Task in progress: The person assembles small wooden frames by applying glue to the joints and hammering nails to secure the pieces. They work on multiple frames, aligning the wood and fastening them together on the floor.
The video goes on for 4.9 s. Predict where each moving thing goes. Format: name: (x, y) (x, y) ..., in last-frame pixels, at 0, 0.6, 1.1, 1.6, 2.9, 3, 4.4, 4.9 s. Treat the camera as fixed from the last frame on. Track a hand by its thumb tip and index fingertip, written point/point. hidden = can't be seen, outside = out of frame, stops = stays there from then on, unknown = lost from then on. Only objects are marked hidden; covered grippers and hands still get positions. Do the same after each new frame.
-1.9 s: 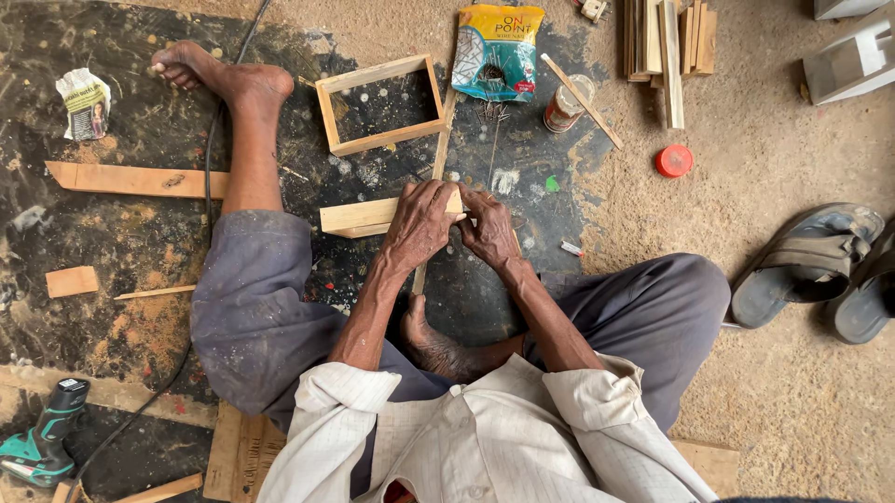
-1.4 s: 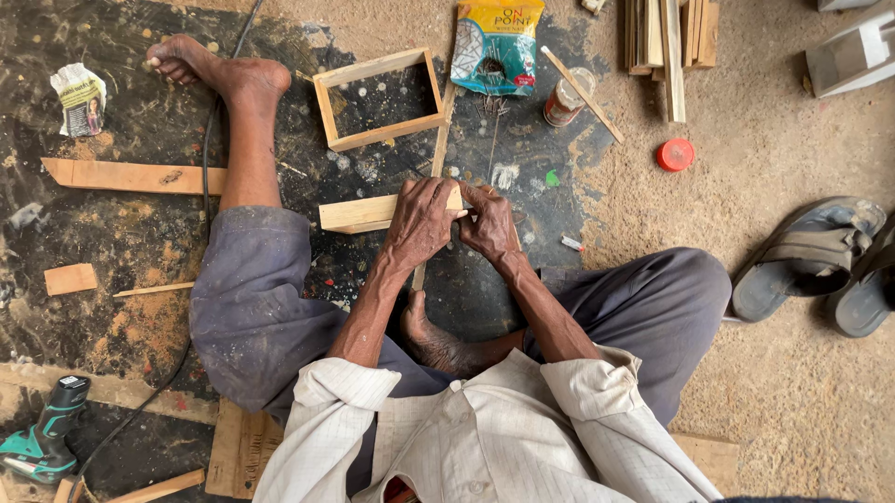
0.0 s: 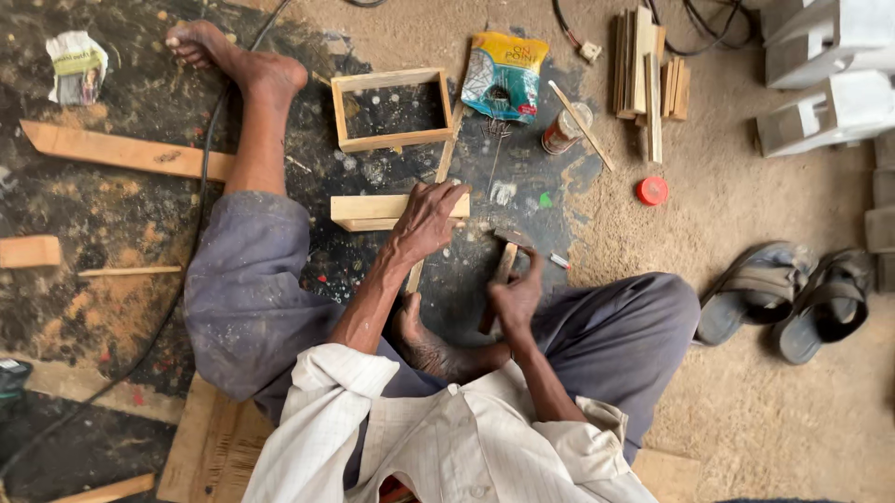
hammer with wooden handle: (502, 271) (496, 255) (505, 247) (510, 222) (502, 210) stops
right hand: (500, 270)/(530, 249) (483, 263)/(491, 247) (483, 267)/(514, 235) (502, 255)/(529, 220) (521, 248)/(516, 210) (519, 252)/(512, 213) (519, 251)/(513, 216) (523, 246)/(510, 215)

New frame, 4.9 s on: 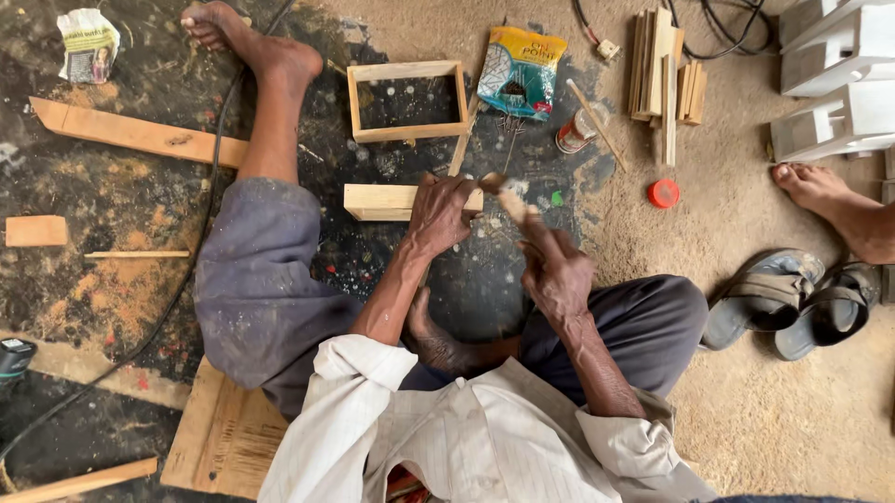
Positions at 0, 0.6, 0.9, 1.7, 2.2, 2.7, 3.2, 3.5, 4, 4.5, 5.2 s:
pale wooden frame: (406, 201) (405, 199) (407, 199) (406, 199) (406, 200) (408, 201) (408, 201) (408, 201) (408, 202) (435, 190) (463, 213)
hammer with wooden handle: (513, 207) (507, 209) (507, 207) (508, 208) (506, 210) (513, 209) (516, 211) (504, 212) (530, 226) (517, 302) (517, 302)
left hand: (472, 214)/(473, 184) (467, 217)/(476, 184) (468, 212)/(478, 182) (470, 212)/(476, 183) (471, 217)/(477, 191) (472, 215)/(476, 184) (469, 216)/(472, 165) (477, 218)/(473, 171) (474, 218)/(479, 185) (493, 250)/(508, 238) (424, 281)/(355, 204)
right hand: (536, 243)/(525, 212) (536, 247)/(527, 214) (535, 250)/(528, 212) (535, 252)/(528, 216) (535, 254)/(530, 213) (532, 252)/(529, 213) (534, 245)/(531, 210) (532, 255)/(530, 209) (530, 252)/(542, 221) (529, 219)/(511, 198) (553, 197)/(534, 185)

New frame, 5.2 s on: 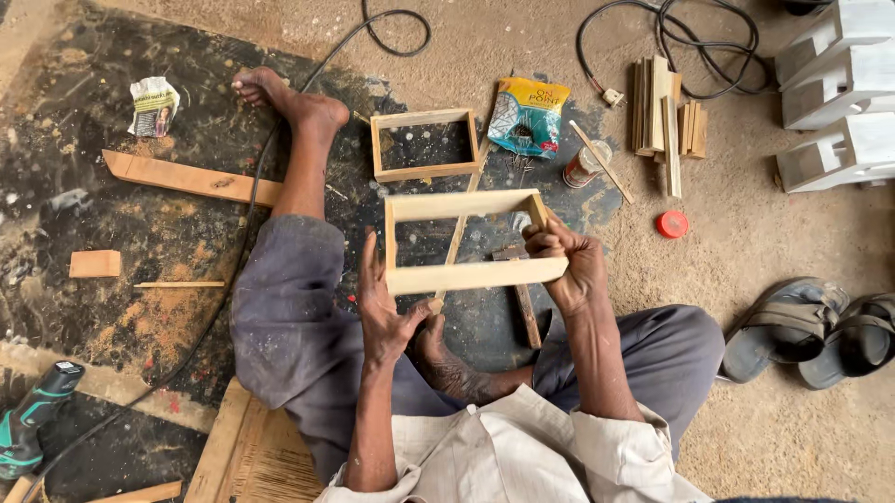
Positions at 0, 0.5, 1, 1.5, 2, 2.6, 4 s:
pale wooden frame: (471, 242) (461, 234) (465, 234) (469, 235) (440, 251) (440, 242) (458, 240)
left hand: (433, 303)/(372, 235) (390, 263)/(369, 231) (392, 261)/(372, 232) (396, 258)/(380, 230) (393, 248)/(387, 230) (379, 226)/(389, 247) (417, 253)/(395, 225)
right hand: (556, 226)/(539, 216) (572, 217)/(534, 212) (587, 214)/(540, 205) (592, 220)/(546, 221) (496, 203)/(495, 228) (488, 194)/(488, 216) (505, 261)/(528, 228)

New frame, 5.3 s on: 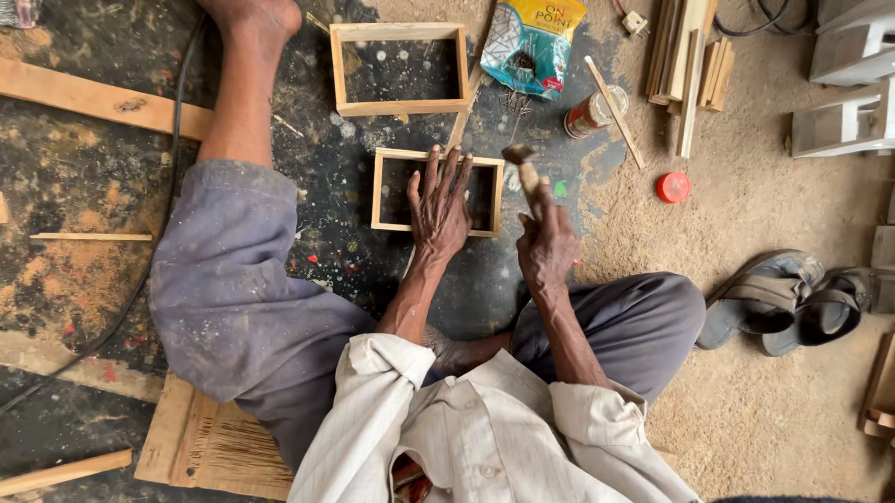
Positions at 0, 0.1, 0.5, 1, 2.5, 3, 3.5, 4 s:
pale wooden frame: (436, 193) (438, 191) (436, 193) (435, 193) (504, 204) stops
hammer with wooden handle: (530, 182) (524, 187) (527, 240) (518, 247) (503, 176) (480, 154) (544, 244) (501, 290)
left hand: (460, 200)/(467, 156) (457, 197)/(467, 153) (457, 193)/(467, 152) (454, 197)/(465, 153) (532, 211)/(522, 192) (532, 199)/(523, 158) (480, 208)/(499, 182) (429, 223)/(417, 208)
right hand: (530, 218)/(537, 185) (532, 226)/(537, 190) (513, 268)/(527, 236) (507, 266)/(523, 240) (511, 214)/(520, 179) (502, 193)/(498, 154) (533, 275)/(551, 243) (549, 266)/(554, 251)

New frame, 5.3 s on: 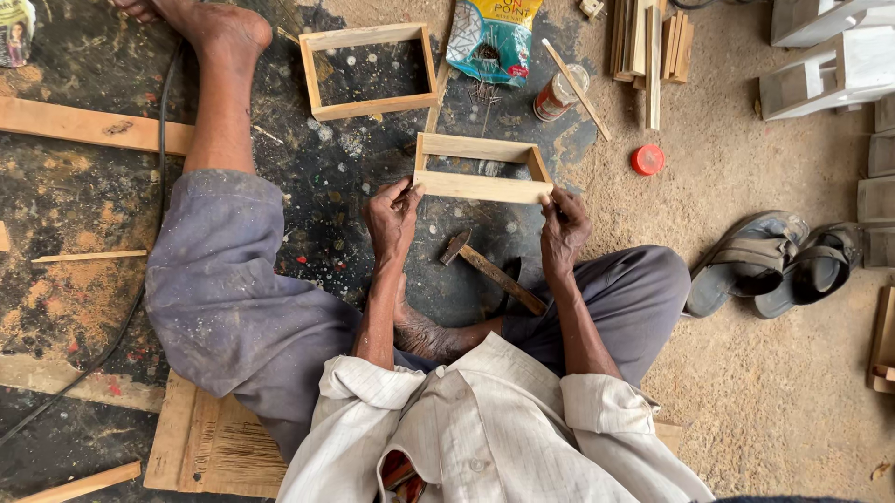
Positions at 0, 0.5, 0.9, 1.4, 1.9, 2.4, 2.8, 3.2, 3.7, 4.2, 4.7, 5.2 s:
pale wooden frame: (482, 169) (480, 166) (481, 161) (480, 162) (480, 164) (464, 170) (414, 171) (429, 164) stops
left hand: (423, 181)/(414, 169) (417, 182)/(409, 172) (419, 175)/(406, 158) (430, 174)/(413, 148) (428, 171)/(414, 145) (412, 173)/(400, 150) (356, 176)/(337, 155) (422, 141)/(415, 115) (477, 62)/(493, 47) (487, 49)/(484, 39) (486, 67)/(483, 49) (500, 76)/(487, 52)
right hand: (541, 192)/(548, 178) (537, 184)/(546, 171) (540, 175)/(547, 163) (541, 182)/(548, 166) (548, 180)/(552, 171) (529, 175)/(532, 159) (477, 214)/(484, 173) (505, 258)/(499, 219) (511, 237)/(507, 204) (510, 228)/(502, 197) stops

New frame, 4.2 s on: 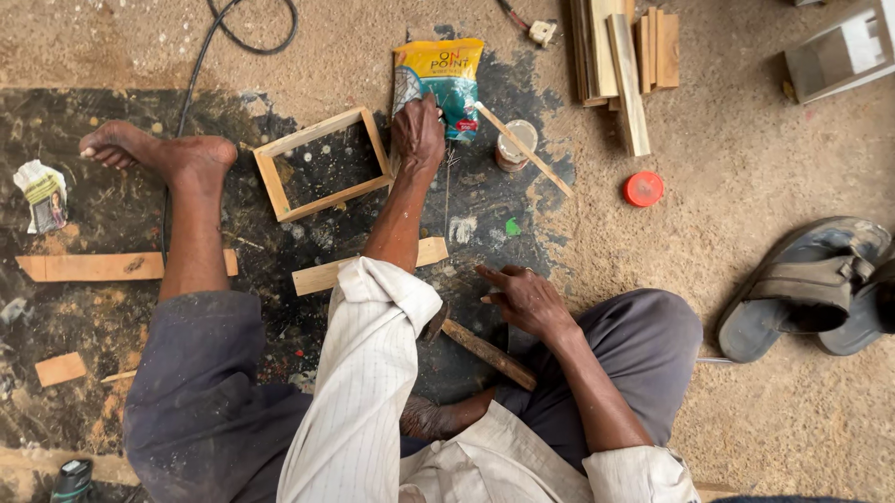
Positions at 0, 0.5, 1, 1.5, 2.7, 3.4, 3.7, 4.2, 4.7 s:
hammer with wooden handle: (477, 347) (477, 347) (477, 347) (477, 347) (477, 347) (466, 338) (473, 331) (521, 296) (476, 285)
left hand: (436, 107)/(430, 98) (442, 124)/(433, 107) (457, 131)/(438, 110) (443, 142)/(434, 116) (416, 229)/(427, 217) (434, 241)/(428, 239) (437, 245)/(435, 239) (440, 245)/(430, 229) (442, 246)/(430, 230)
right hand: (490, 297)/(478, 263) (489, 297)/(479, 266) (493, 295)/(478, 265) (493, 295)/(480, 264) (496, 297)/(485, 265) (478, 355)/(473, 302) (488, 362)/(488, 305) (512, 328)/(539, 282) (484, 314)/(494, 275)

